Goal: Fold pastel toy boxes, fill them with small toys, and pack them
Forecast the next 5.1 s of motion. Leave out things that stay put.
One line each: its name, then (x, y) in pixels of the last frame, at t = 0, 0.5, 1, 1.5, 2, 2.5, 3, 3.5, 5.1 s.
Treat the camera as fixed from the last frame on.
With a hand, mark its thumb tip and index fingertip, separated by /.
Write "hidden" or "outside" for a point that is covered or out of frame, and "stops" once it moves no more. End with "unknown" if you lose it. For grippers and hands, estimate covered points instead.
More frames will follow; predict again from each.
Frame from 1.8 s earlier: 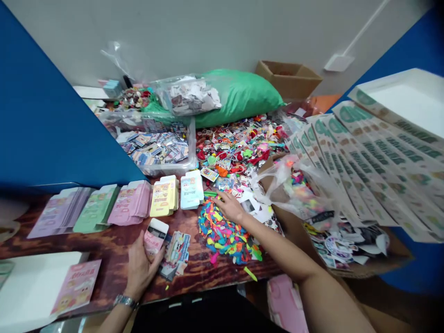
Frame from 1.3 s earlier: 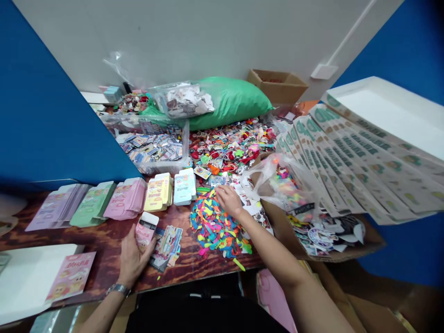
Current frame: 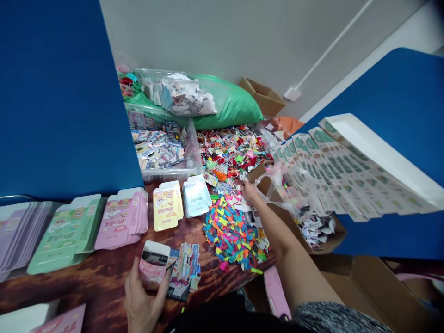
pink toy box: (154, 265) (150, 264) (149, 262) (148, 262) (170, 251) (192, 241) (194, 244) (194, 241) (197, 266)
left hand: (167, 271)/(135, 255) (169, 272)/(133, 256) (172, 271)/(135, 256) (172, 270)/(134, 256) (189, 262)/(161, 244) (204, 253)/(188, 237) (207, 255)/(189, 238) (207, 253)/(190, 236) (211, 274)/(183, 258)

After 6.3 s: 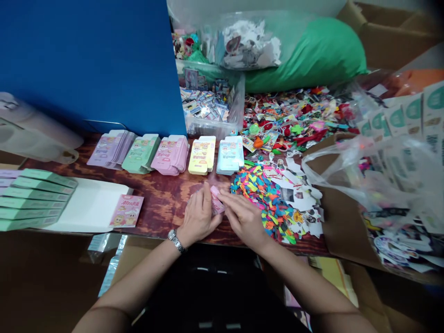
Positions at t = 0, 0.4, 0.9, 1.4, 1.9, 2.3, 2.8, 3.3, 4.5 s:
pink toy box: (216, 200) (209, 201) (198, 208) (149, 204) (149, 212) stops
pink toy box: hidden hidden hidden (165, 153) (162, 155) (190, 176) (207, 189) (204, 190) (194, 188)
left hand: (217, 210)/(207, 183) (208, 214)/(198, 187) (197, 215)/(188, 189) (156, 205)/(138, 186) (173, 180)/(142, 158) (199, 185)/(184, 169) (215, 198)/(205, 178) (210, 197)/(193, 170) (199, 199)/(188, 177)
right hand: (226, 206)/(215, 193) (215, 207)/(207, 190) (201, 213)/(196, 191) (173, 166)/(170, 148) (164, 148)/(159, 137) (196, 182)/(194, 167) (217, 183)/(210, 180) (210, 199)/(198, 184) (245, 184)/(244, 174)

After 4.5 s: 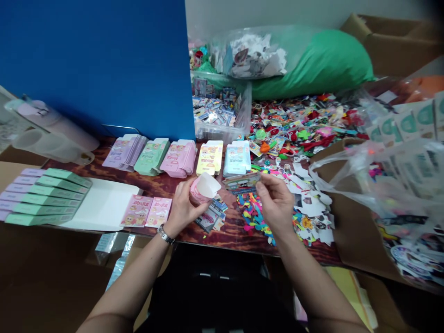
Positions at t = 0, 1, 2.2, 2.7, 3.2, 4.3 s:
pink toy box: (203, 190) (227, 200) (240, 198) (241, 197) (245, 201) (240, 194)
bunch of picture cards: (242, 182) (228, 199) hidden hidden hidden hidden
small paper sticker: hidden (279, 175) (247, 191) hidden hidden hidden
left hand: (208, 200)/(198, 178) (230, 210)/(222, 186) (239, 209)/(235, 186) (240, 206)/(237, 183) (242, 211)/(241, 187) (241, 206)/(233, 183)
right hand: (254, 187)/(254, 177) (276, 177)/(282, 171) (248, 200)/(243, 200) (250, 200)/(244, 196) (261, 150)/(270, 144) (300, 137)/(297, 137)

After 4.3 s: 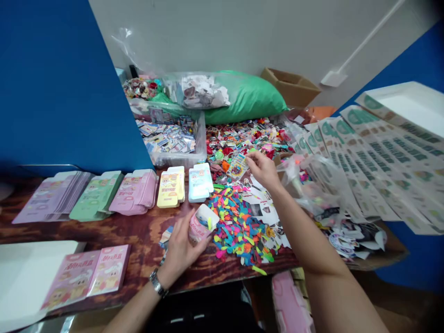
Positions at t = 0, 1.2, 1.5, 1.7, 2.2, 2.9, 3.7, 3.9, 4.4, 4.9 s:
pink toy box: (109, 270) (109, 270) (109, 270) (109, 270) (109, 270) (109, 270) (109, 270) (109, 270) (81, 273) (75, 275)
pink toy box: (71, 279) (71, 279) (71, 279) (71, 279) (71, 279) (71, 279) (71, 279) (71, 279) (53, 284) (51, 282)
pink toy box: (203, 223) (190, 223) (191, 231) (186, 234) (186, 233) (175, 244) (121, 277) (120, 278) (100, 278) (107, 273)
left hand: (207, 234)/(196, 211) (195, 234)/(180, 208) (196, 240)/(189, 217) (194, 239)/(181, 214) (193, 240)/(174, 213) (181, 250)/(166, 221) (122, 295)/(79, 289) (126, 296)/(89, 290) (110, 294)/(69, 295) (104, 286)/(90, 275)
right hand: (246, 159)/(244, 158) (206, 224)/(197, 219) (202, 229)/(191, 216) (198, 231)/(188, 226) (198, 230)/(188, 229) (184, 247)/(173, 236) (110, 279)/(105, 245) (115, 278)/(106, 246) (89, 280)/(78, 255) (126, 201)/(124, 178)

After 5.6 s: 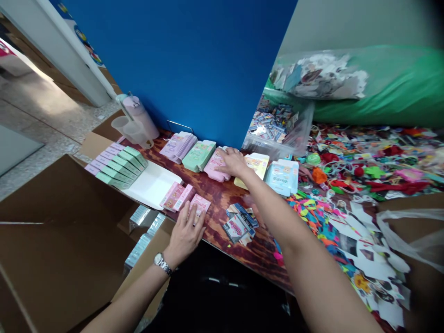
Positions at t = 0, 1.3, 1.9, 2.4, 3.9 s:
pink toy box: (198, 207) (189, 198) stops
pink toy box: (219, 162) (225, 178) (271, 208) (272, 215) (243, 204)
left hand: (202, 227)/(205, 212) (235, 194)/(211, 165) (255, 213)/(252, 190) (259, 219)/(252, 189) (241, 217)/(229, 185)
right hand: (216, 169)/(218, 150) (230, 166)/(227, 155) (262, 216)/(257, 207) (263, 209)/(258, 202) (240, 230)/(251, 215)

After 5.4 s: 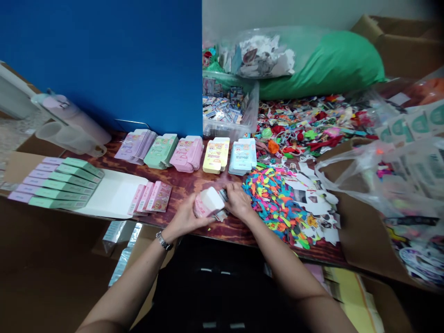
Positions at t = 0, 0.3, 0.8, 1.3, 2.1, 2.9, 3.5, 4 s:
pink toy box: (207, 203) (206, 201) (215, 200) (226, 202) (233, 202) (237, 201) (243, 196) (240, 195)
bunch of picture cards: (224, 195) (228, 188) (221, 199) (228, 201) (234, 201) (238, 200) (246, 195) (242, 194)
left hand: (214, 218)/(205, 195) (212, 214)/(200, 195) (219, 208)/(212, 189) (229, 211)/(222, 190) (236, 212)/(229, 191) (239, 211)/(233, 190) (242, 205)/(238, 185) (242, 204)/(235, 182)
right hand: (218, 201)/(225, 189) (239, 185)/(239, 182) (228, 201)/(219, 193) (272, 163)/(269, 162) (292, 176)/(289, 174) (280, 184)/(279, 182) (258, 190)/(258, 193) (268, 177)/(263, 171)

